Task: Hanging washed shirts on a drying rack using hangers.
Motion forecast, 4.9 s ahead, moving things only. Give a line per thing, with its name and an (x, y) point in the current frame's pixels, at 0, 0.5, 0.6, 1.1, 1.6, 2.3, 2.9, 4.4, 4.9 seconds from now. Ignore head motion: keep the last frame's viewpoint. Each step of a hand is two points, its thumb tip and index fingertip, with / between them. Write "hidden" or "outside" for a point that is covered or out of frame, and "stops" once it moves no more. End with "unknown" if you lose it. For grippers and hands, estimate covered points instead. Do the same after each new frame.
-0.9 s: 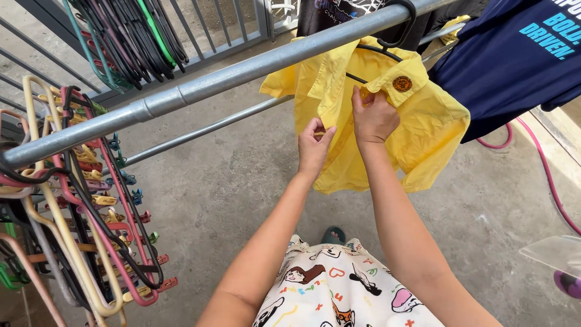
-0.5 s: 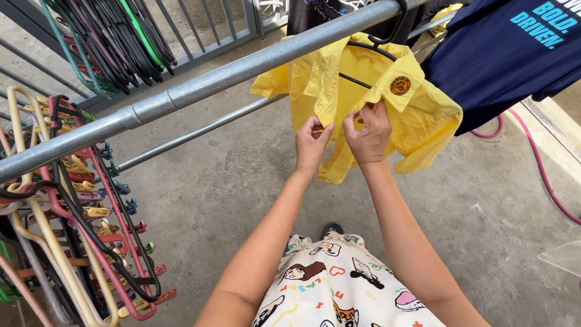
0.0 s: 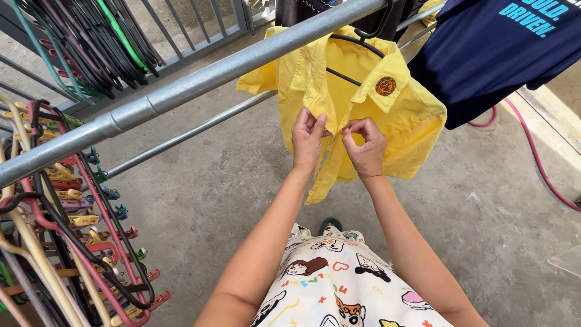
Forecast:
yellow collared shirt on a black hanger: (352, 105) (348, 105) (345, 105) (348, 105) (340, 105) (340, 103) (338, 107) (336, 105) (332, 107)
left hand: (325, 114)/(323, 115) (336, 128)/(334, 120) (337, 131)/(335, 124) (337, 125)/(333, 128) (334, 126)/(332, 126) (327, 129)/(324, 128) (322, 133)/(321, 131) (325, 129)/(320, 127) (315, 125)/(313, 127)
right hand: (344, 129)/(353, 127) (340, 126)/(340, 124) (340, 129)/(341, 128) (345, 136)/(349, 135) (340, 126)/(344, 126) (334, 127)/(336, 127) (329, 134)/(328, 132) (331, 131)/(334, 128) (323, 130)/(323, 125)

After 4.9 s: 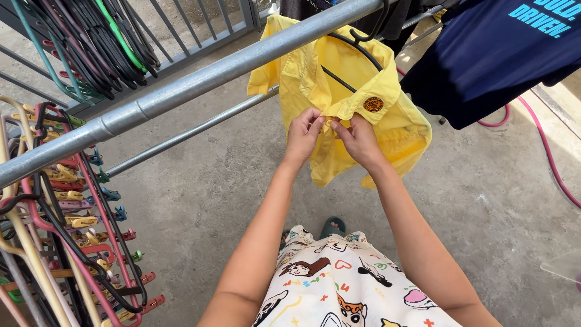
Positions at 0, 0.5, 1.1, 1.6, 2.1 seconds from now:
yellow collared shirt on a black hanger: (341, 100) (347, 105) (401, 91) (488, 103) (539, 47)
left hand: (324, 118)/(322, 121) (319, 91)/(317, 82) (329, 61)/(304, 47) (413, 61)/(405, 58) (468, 6)/(463, 0)
right hand: (333, 124)/(333, 119) (376, 100)/(389, 95) (481, 78)/(486, 62) outside outside

